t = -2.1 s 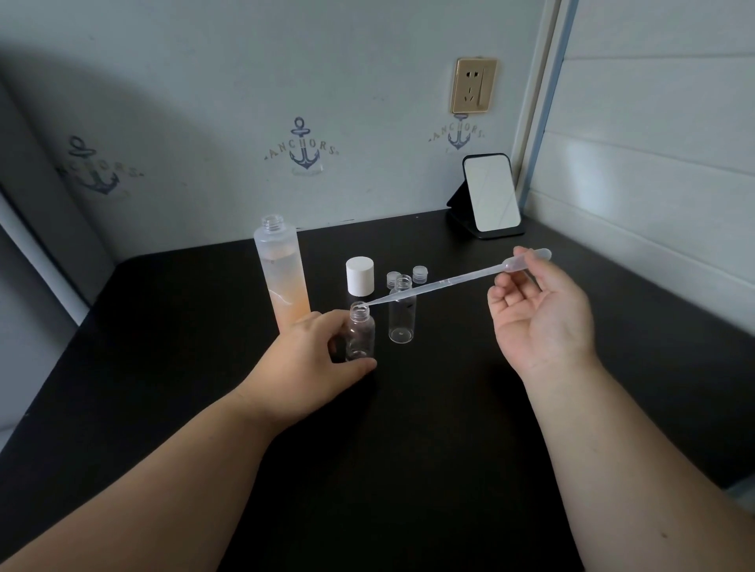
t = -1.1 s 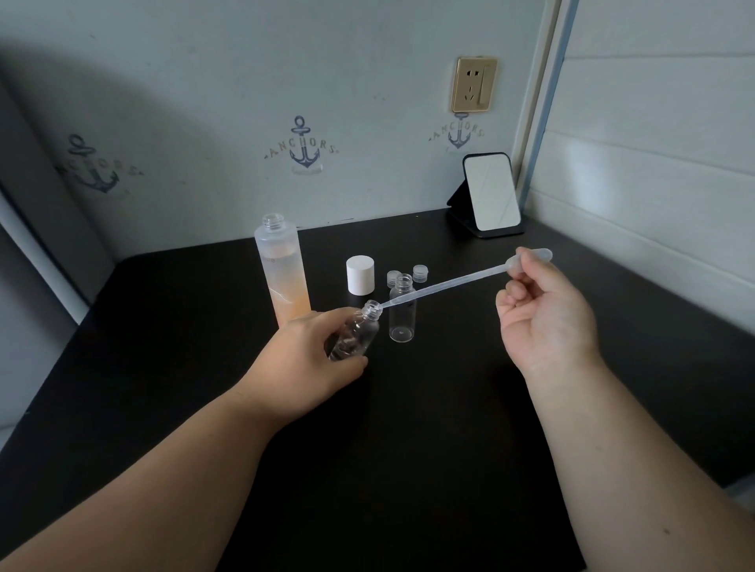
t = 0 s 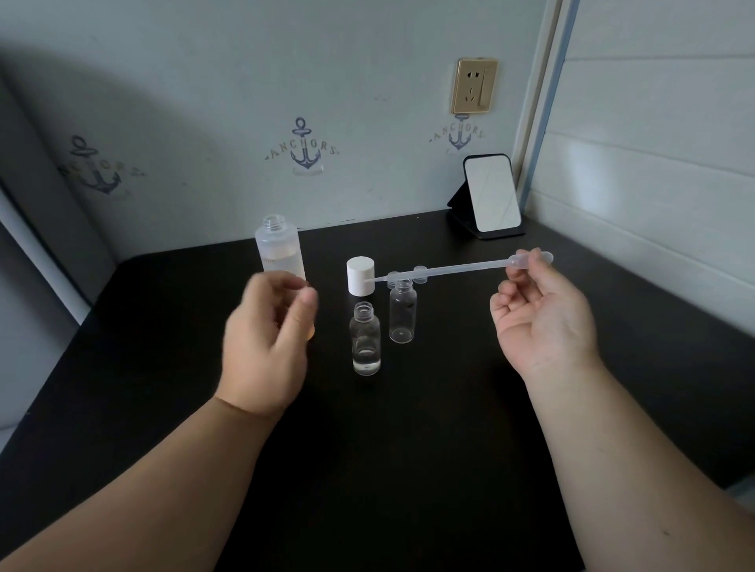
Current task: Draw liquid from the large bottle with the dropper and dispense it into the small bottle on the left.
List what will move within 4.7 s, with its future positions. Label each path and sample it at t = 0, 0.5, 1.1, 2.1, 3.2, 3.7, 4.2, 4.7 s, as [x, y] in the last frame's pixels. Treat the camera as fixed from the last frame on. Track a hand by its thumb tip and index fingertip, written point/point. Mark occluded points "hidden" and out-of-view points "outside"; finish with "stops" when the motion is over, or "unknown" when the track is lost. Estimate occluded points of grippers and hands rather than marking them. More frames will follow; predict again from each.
large frosted bottle with orange base: [282, 263] [288, 277] [320, 285] [333, 299] [308, 284] [292, 278] stops
translucent plastic dropper: [462, 268] [456, 264] [454, 250] [400, 280] [449, 251] [446, 265] [453, 272] [458, 276]
left hand: [308, 294]/[304, 283] [312, 300]/[285, 279] [327, 312]/[314, 272] [322, 328]/[313, 285] [315, 309]/[303, 279] [314, 298]/[284, 278] [287, 308]/[256, 259] [370, 360]/[372, 317]
right hand: [520, 252]/[514, 254] [511, 257]/[507, 257] [520, 250]/[522, 253] [454, 272]/[446, 262] [514, 254]/[508, 255] [509, 255]/[501, 254] [512, 257]/[506, 254] [517, 257]/[510, 253]

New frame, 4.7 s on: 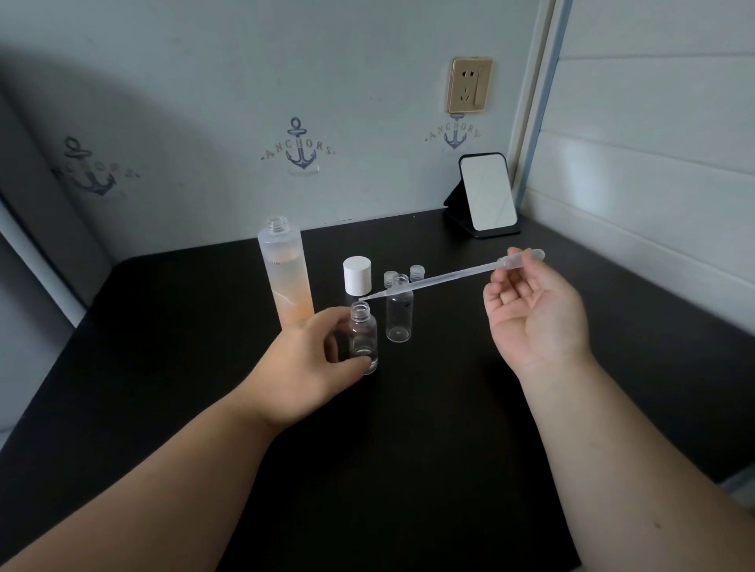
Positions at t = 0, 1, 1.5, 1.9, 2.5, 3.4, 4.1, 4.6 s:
large frosted bottle with orange base: [287, 278] [287, 278] [287, 278] [287, 278] [287, 278] [302, 283] [314, 288] [331, 297]
translucent plastic dropper: [454, 275] [462, 277] [461, 280] [462, 278] [461, 270] [442, 242] [449, 253] [420, 273]
left hand: [367, 359]/[369, 317] [367, 357]/[355, 330] [366, 357]/[355, 328] [368, 356]/[357, 327] [380, 349]/[361, 306] [318, 305]/[294, 273] [312, 316]/[305, 277] [319, 327]/[312, 282]
right hand: [513, 256]/[506, 252] [513, 253]/[513, 251] [512, 254]/[514, 254] [514, 255]/[514, 252] [519, 256]/[513, 255] [507, 249]/[505, 250] [508, 250]/[509, 249] [470, 263]/[468, 256]

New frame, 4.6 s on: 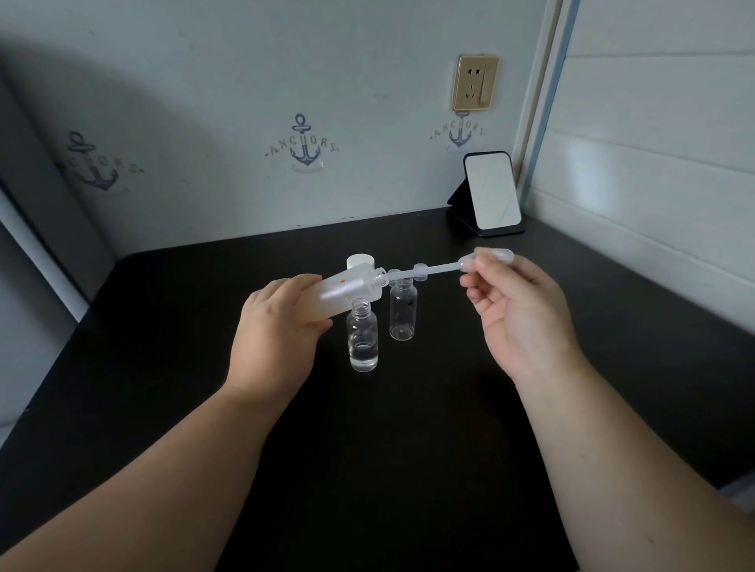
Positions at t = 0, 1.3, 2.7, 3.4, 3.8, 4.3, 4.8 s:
large frosted bottle with orange base: [335, 295] [317, 287] [293, 276] stops
translucent plastic dropper: [425, 271] [451, 255] [463, 277] [468, 278] [466, 277] stops
left hand: [322, 324]/[315, 279] [316, 311]/[301, 274] [370, 340]/[362, 321] [361, 354]/[361, 325] [363, 354]/[362, 326] [364, 352]/[363, 324] [377, 358]/[365, 336]
right hand: [476, 261]/[474, 254] [511, 251]/[507, 251] [519, 254]/[517, 256] [521, 254]/[525, 257] [518, 253]/[528, 260] [514, 256]/[524, 258] [522, 253]/[520, 258]

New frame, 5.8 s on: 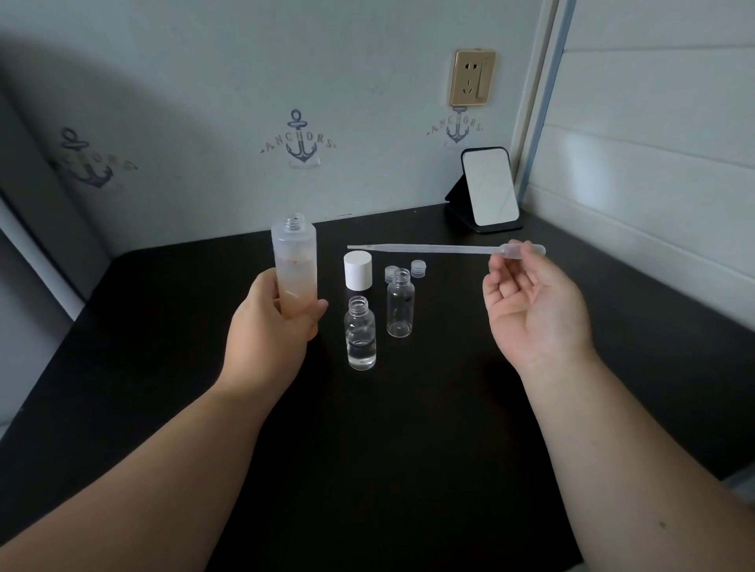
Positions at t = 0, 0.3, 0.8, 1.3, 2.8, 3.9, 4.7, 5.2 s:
large frosted bottle with orange base: [296, 275] [308, 277] [316, 282] [331, 293] [315, 282] [292, 276] stops
translucent plastic dropper: [447, 249] [447, 240] [452, 247] [438, 263] [448, 248] [455, 271] [458, 272] [464, 275]
left hand: [320, 300]/[296, 279] [324, 304]/[303, 268] [320, 309]/[310, 272] [320, 322]/[314, 277] [313, 308]/[306, 276] [299, 288]/[274, 262] [380, 357]/[365, 315] [368, 356]/[371, 323]
right hand: [511, 249]/[505, 247] [513, 243]/[514, 243] [515, 246]/[509, 246] [490, 252]/[489, 246] [510, 248]/[506, 247] [511, 252]/[505, 253] [513, 248]/[511, 250] [517, 249]/[519, 251]

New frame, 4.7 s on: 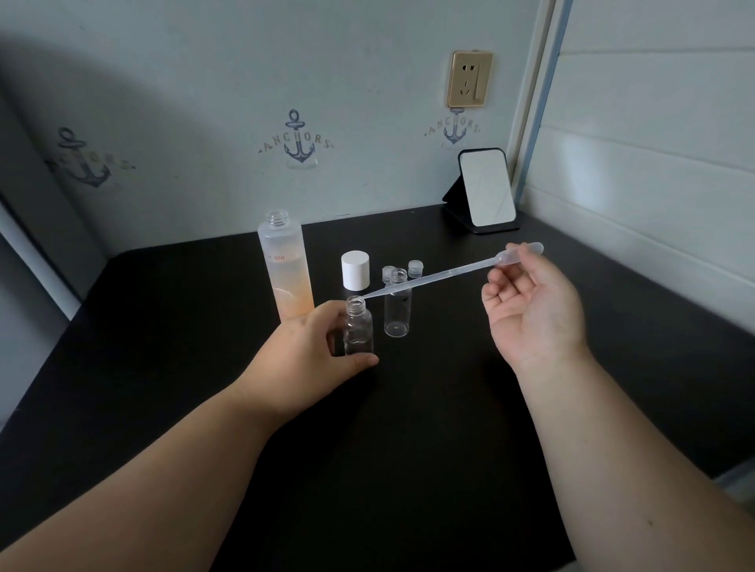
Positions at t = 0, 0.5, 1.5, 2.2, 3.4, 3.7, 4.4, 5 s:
large frosted bottle with orange base: [288, 272] [288, 272] [288, 272] [288, 272] [307, 276] [309, 279] [328, 291] [328, 291]
translucent plastic dropper: [454, 272] [461, 275] [459, 274] [453, 266] [440, 234] [445, 242] [401, 268] [393, 270]
left hand: [377, 356]/[363, 314] [365, 355]/[368, 323] [364, 355]/[370, 319] [377, 361]/[366, 328] [325, 302]/[312, 273] [318, 305]/[309, 270] [318, 317]/[312, 271] [317, 317]/[312, 272]
right hand: [509, 248]/[507, 250] [513, 249]/[515, 251] [510, 250]/[514, 249] [511, 247]/[507, 248] [507, 241]/[506, 242] [511, 243]/[504, 242] [457, 255]/[447, 255] [449, 260]/[436, 251]

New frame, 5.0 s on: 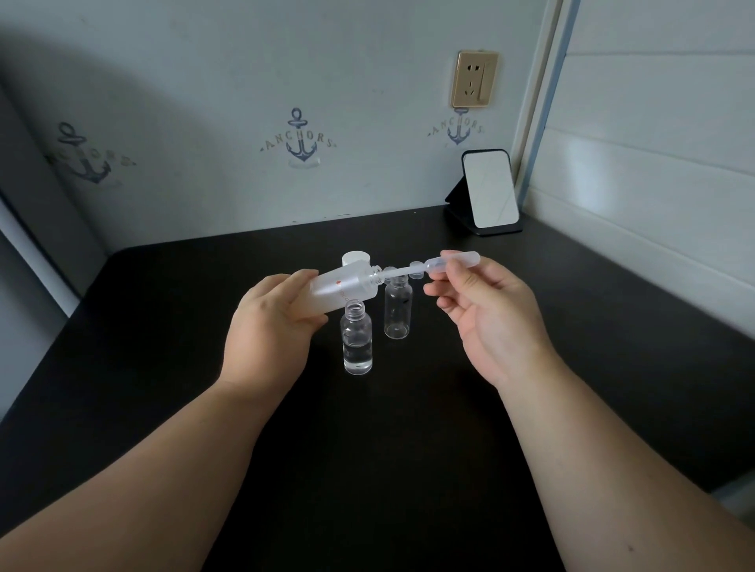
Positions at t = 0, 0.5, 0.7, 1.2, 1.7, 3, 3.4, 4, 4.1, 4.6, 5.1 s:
large frosted bottle with orange base: [328, 292] [326, 291] [315, 288] [291, 273] stops
translucent plastic dropper: [394, 272] [421, 265] [444, 257] [452, 266] [455, 277] [466, 274] [464, 274] [463, 275] [463, 275] [461, 260] [454, 257]
left hand: [317, 318]/[312, 272] [313, 318]/[308, 272] [311, 311]/[304, 272] [315, 295]/[284, 268] [301, 280]/[266, 257] [358, 357]/[369, 328] [359, 357]/[371, 323] [360, 357]/[369, 324] [360, 356]/[368, 325] [381, 362]/[370, 326] [284, 296]/[246, 254]
right hand: [451, 263]/[439, 253] [482, 254]/[471, 256] [504, 253]/[496, 253] [512, 258]/[510, 259] [514, 256]/[505, 260] [519, 249]/[514, 246] [521, 246]/[514, 252] [521, 246]/[517, 253] [521, 246]/[516, 252] [523, 246]/[514, 252] [516, 249]/[511, 254]

